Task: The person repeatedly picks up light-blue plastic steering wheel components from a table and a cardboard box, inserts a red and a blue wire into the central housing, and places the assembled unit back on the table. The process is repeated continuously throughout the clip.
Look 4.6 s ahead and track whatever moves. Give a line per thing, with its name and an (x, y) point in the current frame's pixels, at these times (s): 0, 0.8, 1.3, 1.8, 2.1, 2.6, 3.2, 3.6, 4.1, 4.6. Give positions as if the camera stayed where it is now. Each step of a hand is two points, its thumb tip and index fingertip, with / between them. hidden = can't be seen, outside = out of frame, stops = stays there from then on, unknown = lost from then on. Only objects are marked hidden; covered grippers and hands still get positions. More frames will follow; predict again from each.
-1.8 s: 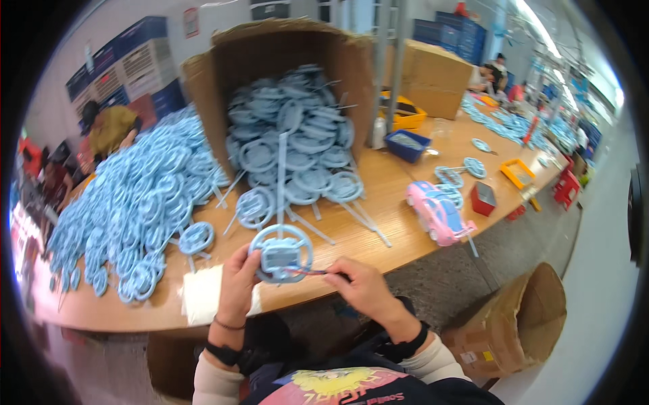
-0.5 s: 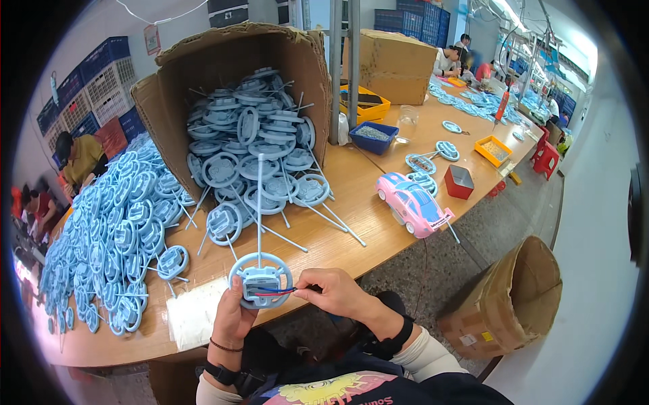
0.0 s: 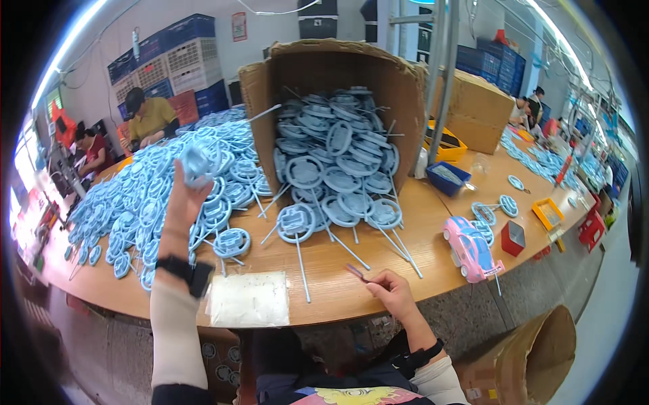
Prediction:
red and blue wire leads: (358, 274) (364, 274) (363, 275) (366, 276) (354, 282) (364, 282) (351, 292) (349, 293) (359, 276) (363, 275)
light-blue toy steering wheel: (295, 223) (298, 228) (267, 227) (223, 129) (324, 259) (350, 267) (340, 275) (218, 231) hidden hidden
light-blue toy steering wheel: hidden hidden hidden hidden hidden (343, 211) (343, 211) (343, 211) (342, 208) (354, 233)
left hand: (186, 166)/(197, 163) (302, 222)/(315, 210) (260, 221)/(261, 215) (207, 136)/(209, 140) (303, 246)/(312, 246) (324, 256)/(333, 255) (312, 268)/(332, 266) (193, 223)/(208, 214) (343, 215)/(346, 202) (340, 218)/(336, 220)
right hand: (368, 289)/(371, 288) (371, 287)/(374, 285) (373, 286)/(377, 284) (377, 287)/(379, 286) (375, 292)/(379, 290) (383, 290)/(387, 288) (368, 300)/(372, 298) (362, 303)/(363, 301) (371, 289)/(372, 288) (375, 287)/(378, 288)

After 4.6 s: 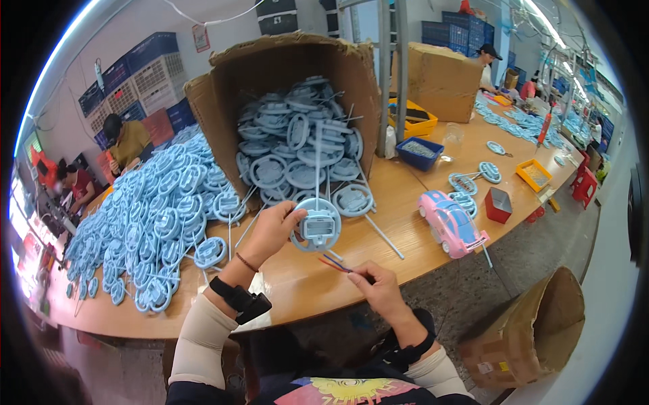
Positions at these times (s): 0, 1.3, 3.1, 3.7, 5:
red and blue wire leads: (338, 265) (336, 297) (322, 280) (310, 291) (342, 268)
light-blue toy steering wheel: (315, 225) (324, 291) hidden hidden hidden
light-blue toy steering wheel: hidden (315, 215) (305, 265) (294, 278) hidden
light-blue toy steering wheel: (353, 199) (353, 199) (353, 199) (353, 199) (323, 254)
left hand: (305, 211)/(303, 213) (293, 275)/(316, 270) (281, 262)/(292, 255) (267, 273)/(285, 266) (307, 245)/(313, 247)
right hand: (351, 276)/(355, 277) (355, 306)/(357, 303) (340, 287)/(344, 284) (330, 297)/(333, 294) (359, 276)/(364, 274)

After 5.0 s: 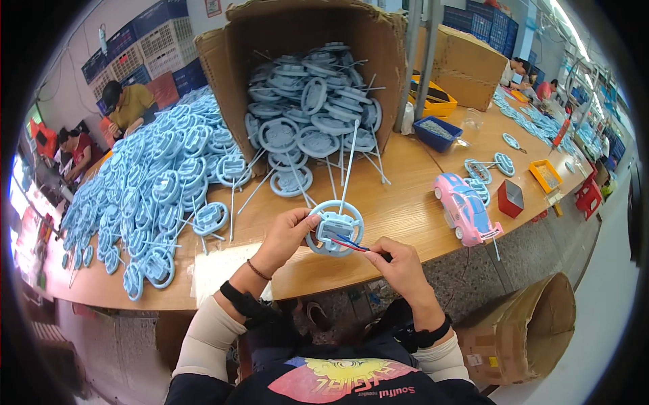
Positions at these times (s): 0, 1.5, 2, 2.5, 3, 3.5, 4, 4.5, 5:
red and blue wire leads: (353, 245) (340, 249) (336, 249) (343, 262) (340, 261) (332, 267) (347, 246) (343, 239) (330, 251)
light-blue toy steering wheel: hidden hidden (292, 196) (321, 247) (324, 248) (317, 252) (139, 323) hidden hidden
left hand: (317, 217)/(323, 220) (192, 243)/(188, 229) (282, 204)/(282, 195) (302, 236)/(308, 233) (301, 240)/(310, 233) (292, 243)/(315, 243) (131, 340)/(131, 323) (262, 362)/(257, 360) (254, 355)/(257, 355)
right hand: (370, 255)/(375, 253) (352, 262)/(356, 261) (349, 261)/(351, 261) (360, 271)/(363, 268) (360, 268)/(365, 266) (350, 276)/(354, 274) (353, 256)/(355, 256) (355, 253)/(359, 252) (345, 262)/(348, 261)

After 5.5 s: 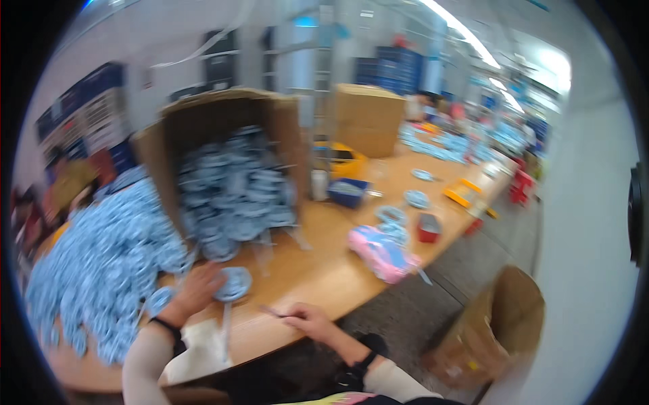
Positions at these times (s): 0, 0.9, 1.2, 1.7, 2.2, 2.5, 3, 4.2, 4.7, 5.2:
red and blue wire leads: (274, 313) (282, 317) (288, 325) (288, 321) (284, 329) (281, 337) (265, 372) (312, 304) (306, 303) (304, 301)
light-blue toy steering wheel: (232, 283) (236, 316) (258, 318) (265, 312) (269, 321) (265, 328) (206, 372) hidden hidden hidden
light-blue toy steering wheel: hidden hidden hidden hidden hidden hidden hidden hidden (269, 215) (285, 245)
left hand: (213, 293)/(226, 276) (216, 316)/(226, 314) (237, 319)/(245, 316) (243, 313)/(251, 310) (247, 318)/(255, 314) (245, 326)/(265, 320) (187, 371)/(194, 361) (305, 211)/(301, 190) (272, 261)/(274, 245) (282, 248)/(270, 227)
right hand: (287, 319)/(288, 319) (297, 323)/(299, 321) (300, 327)/(303, 325) (306, 322)/(310, 319) (303, 330)/(306, 327) (300, 340)/(301, 338) (286, 369)/(287, 364) (317, 314)/(318, 311) stops

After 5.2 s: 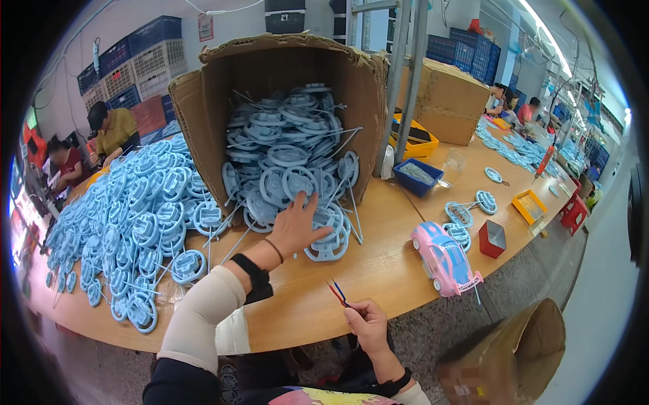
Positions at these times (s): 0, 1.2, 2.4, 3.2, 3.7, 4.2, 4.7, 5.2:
red and blue wire leads: (340, 296) (308, 323) (338, 274) (319, 270) (285, 325) (292, 334) (282, 341) (281, 346)
light-blue toy steering wheel: hidden (281, 308) (178, 357) hidden hidden hidden hidden hidden
light-blue toy steering wheel: (328, 244) (328, 244) (328, 244) (310, 292) (265, 307) (276, 317) (270, 330) (272, 332)
left hand: (326, 228)/(316, 201) (258, 304)/(267, 295) (160, 354)/(167, 345) (242, 358)/(254, 340) (237, 312)/(248, 305) (243, 319)/(255, 312) (238, 327)/(264, 318) (241, 331)/(267, 323)
right hand: (347, 311)/(348, 307) (328, 327)/(332, 323) (336, 293)/(341, 282) (316, 292)/(327, 284) (304, 329)/(311, 325) (310, 335)/(316, 330) (300, 343)/(307, 337) (298, 350)/(301, 344)

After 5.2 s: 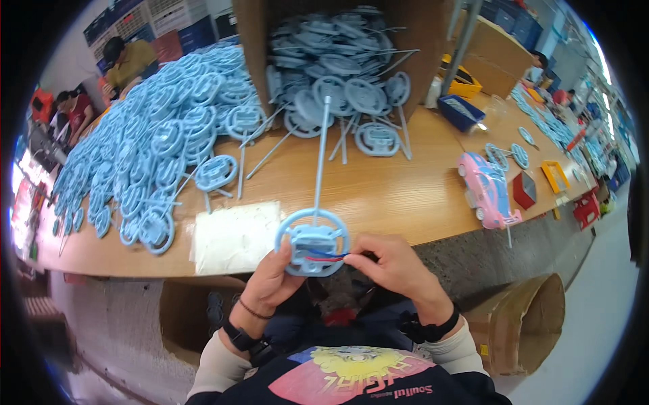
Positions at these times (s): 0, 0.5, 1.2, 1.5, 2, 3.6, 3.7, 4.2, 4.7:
red and blue wire leads: (328, 257) (324, 257) (324, 259) (311, 262) (350, 214) (336, 224) (337, 223) (346, 235) (344, 239)
light-blue toy steering wheel: (312, 243) (310, 248) (307, 246) (294, 245) (197, 333) hidden hidden hidden hidden
light-blue toy steering wheel: hidden hidden hidden hidden hidden (326, 211) (327, 209) (329, 219) (200, 306)
left hand: (280, 239)/(308, 231) (281, 243)/(304, 235) (277, 243)/(304, 232) (264, 243)/(286, 231) (186, 331)/(185, 314) (302, 198)/(304, 196) (302, 198)/(305, 195) (306, 209)/(324, 209) (193, 304)/(201, 297)
right hand: (347, 262)/(350, 256) (346, 260)/(357, 255) (345, 264)/(346, 255) (333, 267)/(341, 263) (364, 227)/(368, 229) (358, 230)/(367, 230) (359, 230)/(368, 229) (364, 241)/(373, 240) (361, 245)/(366, 245)

